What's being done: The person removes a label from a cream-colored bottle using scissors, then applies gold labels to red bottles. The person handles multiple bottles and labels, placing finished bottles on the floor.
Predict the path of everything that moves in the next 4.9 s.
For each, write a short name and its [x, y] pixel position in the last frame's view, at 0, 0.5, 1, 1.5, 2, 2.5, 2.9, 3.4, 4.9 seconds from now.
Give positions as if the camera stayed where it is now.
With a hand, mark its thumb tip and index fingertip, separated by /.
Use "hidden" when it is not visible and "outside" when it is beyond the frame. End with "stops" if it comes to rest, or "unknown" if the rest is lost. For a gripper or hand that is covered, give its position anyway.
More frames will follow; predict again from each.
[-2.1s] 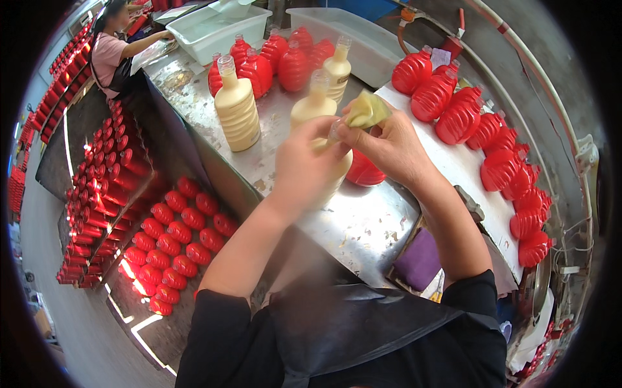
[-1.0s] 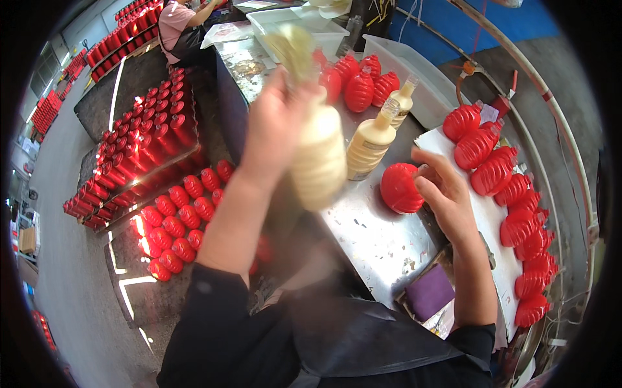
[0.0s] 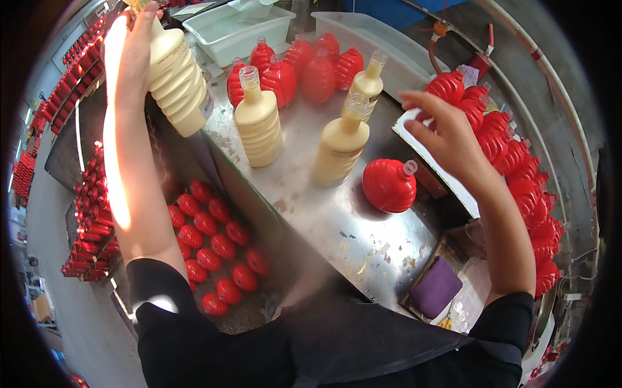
cream ribbed bottle: [178, 80] [245, 1] outside outside [303, 20] [293, 16] stops
crumpled yellow film: [136, 4] hidden hidden hidden outside outside stops
cream ribbed bottle: [365, 92] [365, 92] [365, 92] [365, 92] [360, 90] [361, 18] outside [277, 37] [278, 35]
cream ribbed bottle: [340, 149] [340, 149] [340, 149] [340, 149] [340, 149] [340, 149] [340, 149] [340, 149] [334, 112]
red ribbed bottle: [261, 55] [261, 55] [261, 55] [261, 55] [261, 55] [261, 55] [263, 57] [261, 57] [192, 72]
left hand: [145, 9]/[149, 10] outside outside outside [305, 15]/[293, 15] [288, 28]/[279, 23] [261, 60]/[263, 53] [259, 61]/[258, 54] [168, 80]/[166, 71]
right hand: [411, 124]/[403, 96] [373, 52]/[361, 30] [335, 59]/[325, 47] [328, 67]/[322, 58] [385, 87]/[381, 77] outside outside [279, 17]/[277, 17] [352, 88]/[350, 78]

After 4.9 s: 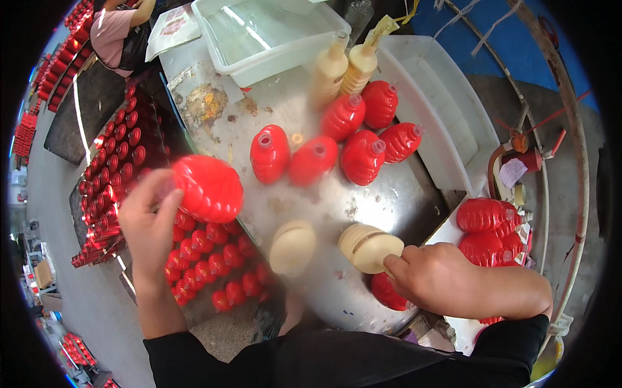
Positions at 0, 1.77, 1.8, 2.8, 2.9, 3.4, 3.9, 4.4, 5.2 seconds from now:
cream ribbed bottle: [370, 248] [294, 92] stops
cream ribbed bottle: [294, 249] [295, 248] [296, 249] [253, 98] [256, 100] stops
red ribbed bottle: [207, 189] [262, 206] [262, 207] [264, 206] [264, 207] [349, 279] stops
red ribbed bottle: [270, 153] [270, 153] [270, 153] [270, 153] [270, 153] [270, 153] [277, 153] [342, 216] [353, 220]
red ribbed bottle: [313, 160] [313, 160] [313, 160] [313, 160] [313, 160] [313, 160] [318, 202] [380, 229] [389, 229]
left hand: [175, 190]/[169, 174] [261, 213]/[255, 197] [261, 212]/[255, 197] [263, 215]/[256, 197] [263, 214]/[256, 196] [275, 204]/[260, 175] [278, 139]/[268, 132] [341, 212]/[336, 200] [345, 228]/[344, 216]
right hand: [394, 278]/[399, 267] [312, 283]/[308, 265] [309, 284]/[308, 268] [244, 74]/[234, 65] [248, 74]/[238, 65] [282, 104]/[288, 91] [331, 198]/[337, 194] [388, 236]/[394, 233] [452, 258]/[461, 236]

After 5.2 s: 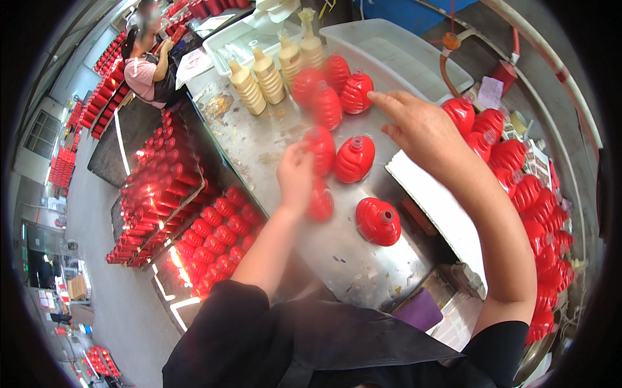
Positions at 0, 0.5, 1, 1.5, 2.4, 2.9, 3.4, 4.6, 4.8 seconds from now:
yellow-handled scissors: hidden [421, 350] [421, 350] [421, 350] [422, 352] [422, 349] [476, 374] hidden hidden
brown scraper card: hidden [439, 367] [439, 367] [439, 367] [439, 370] [402, 370] [459, 379] [478, 360] [459, 376]
white backing sheet: [457, 318] [457, 318] [457, 318] [457, 318] [457, 318] [457, 318] [457, 318] [445, 335] [440, 346]
left hand: [309, 153]/[309, 146] [318, 170]/[309, 153] [403, 252]/[411, 238] [408, 329]/[431, 319] [419, 338]/[430, 340] [414, 336]/[427, 336] [467, 322]/[479, 321] [477, 308]/[484, 304] [474, 315]/[491, 319]
right hand: [388, 125]/[375, 94] [486, 207]/[496, 167] [472, 338]/[499, 323] [424, 346]/[435, 341] [438, 374]/[447, 366] [418, 350]/[424, 348] [473, 376]/[473, 371] [496, 356]/[499, 355] [479, 371]/[483, 369]

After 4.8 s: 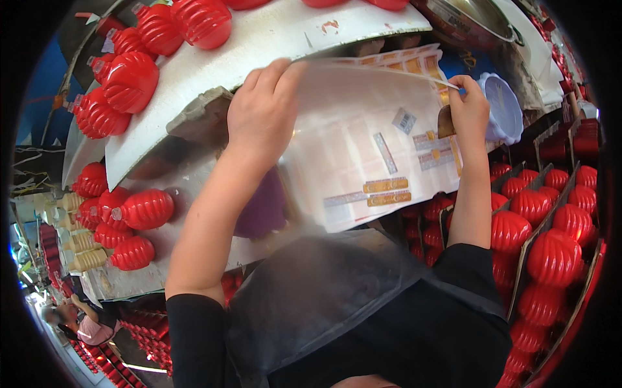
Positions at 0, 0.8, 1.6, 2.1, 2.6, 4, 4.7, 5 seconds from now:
brown scraper card: [446, 122] [468, 175] [452, 194] [449, 189] hidden hidden hidden [355, 180]
white backing sheet: [374, 145] [379, 143] [370, 144] [375, 154] [380, 169] [391, 126] [327, 72] [292, 92]
left hand: [292, 94]/[301, 63] [384, 177]/[392, 156] [336, 184]/[344, 177] [320, 125]/[321, 103] [332, 175]/[335, 157] [367, 135]/[355, 132] [317, 113]/[330, 77] [260, 97]/[255, 75]
right hand: [452, 86]/[452, 80] [478, 136]/[482, 127] [458, 166]/[456, 161] [453, 149]/[445, 133] [441, 147]/[439, 144] [450, 135]/[449, 134] [334, 125]/[338, 121] [335, 122]/[346, 88]

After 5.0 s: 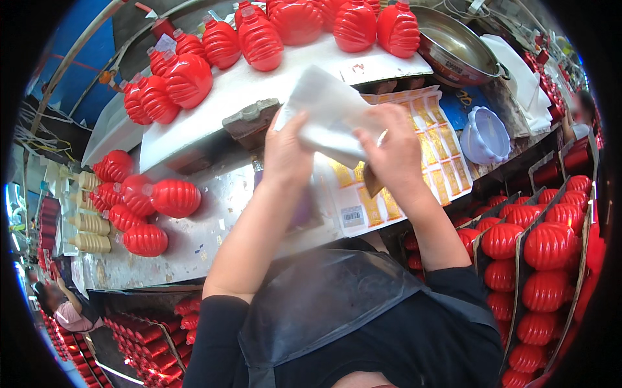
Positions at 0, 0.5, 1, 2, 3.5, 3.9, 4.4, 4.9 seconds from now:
brown scraper card: [373, 180] [387, 198] [429, 205] [397, 133] [325, 118] [341, 129] [367, 141] [354, 193]
white backing sheet: [328, 113] [332, 157] [404, 145] [357, 113] hidden hidden hidden hidden
sheet of gold labels: [413, 160] [413, 160] [413, 160] [398, 171] [377, 160] stops
left hand: [307, 110]/[302, 96] [287, 150]/[290, 135] [333, 127]/[333, 108] [344, 163]/[348, 154] [314, 233]/[320, 213] [301, 232]/[307, 214] [293, 224]/[285, 196] [225, 206]/[199, 194]
right hand: [361, 135]/[370, 110] [367, 162]/[358, 151] [420, 167]/[413, 166] [377, 115]/[378, 117] [311, 89]/[313, 91] [321, 99]/[328, 94] [341, 104]/[343, 92] [320, 151]/[316, 169]

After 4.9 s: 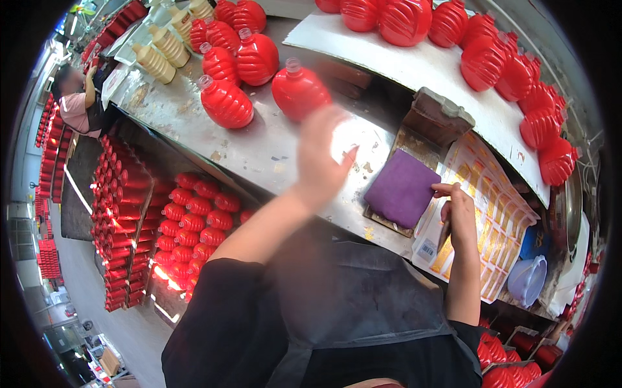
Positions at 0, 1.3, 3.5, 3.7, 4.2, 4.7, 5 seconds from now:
red ribbed bottle: [300, 94] [419, 157] [419, 152] [420, 152] [432, 157] stops
brown scraper card: [444, 234] [436, 224] hidden hidden hidden [449, 276] [480, 189]
barcode sticker: [428, 250] [428, 250] [428, 250] [428, 250] [425, 246] [450, 232] [498, 163]
left hand: [356, 148]/[348, 117] [423, 138]/[415, 113] [419, 171]/[393, 116] [419, 170]/[389, 116] [413, 196]/[423, 173] [397, 183]/[406, 181] [408, 196]/[416, 199]
right hand: [453, 181]/[433, 188] [433, 176]/[445, 156] [428, 274]/[438, 262] [428, 274]/[438, 262] [421, 269]/[425, 255] [451, 235]/[446, 238] [496, 167]/[489, 168]

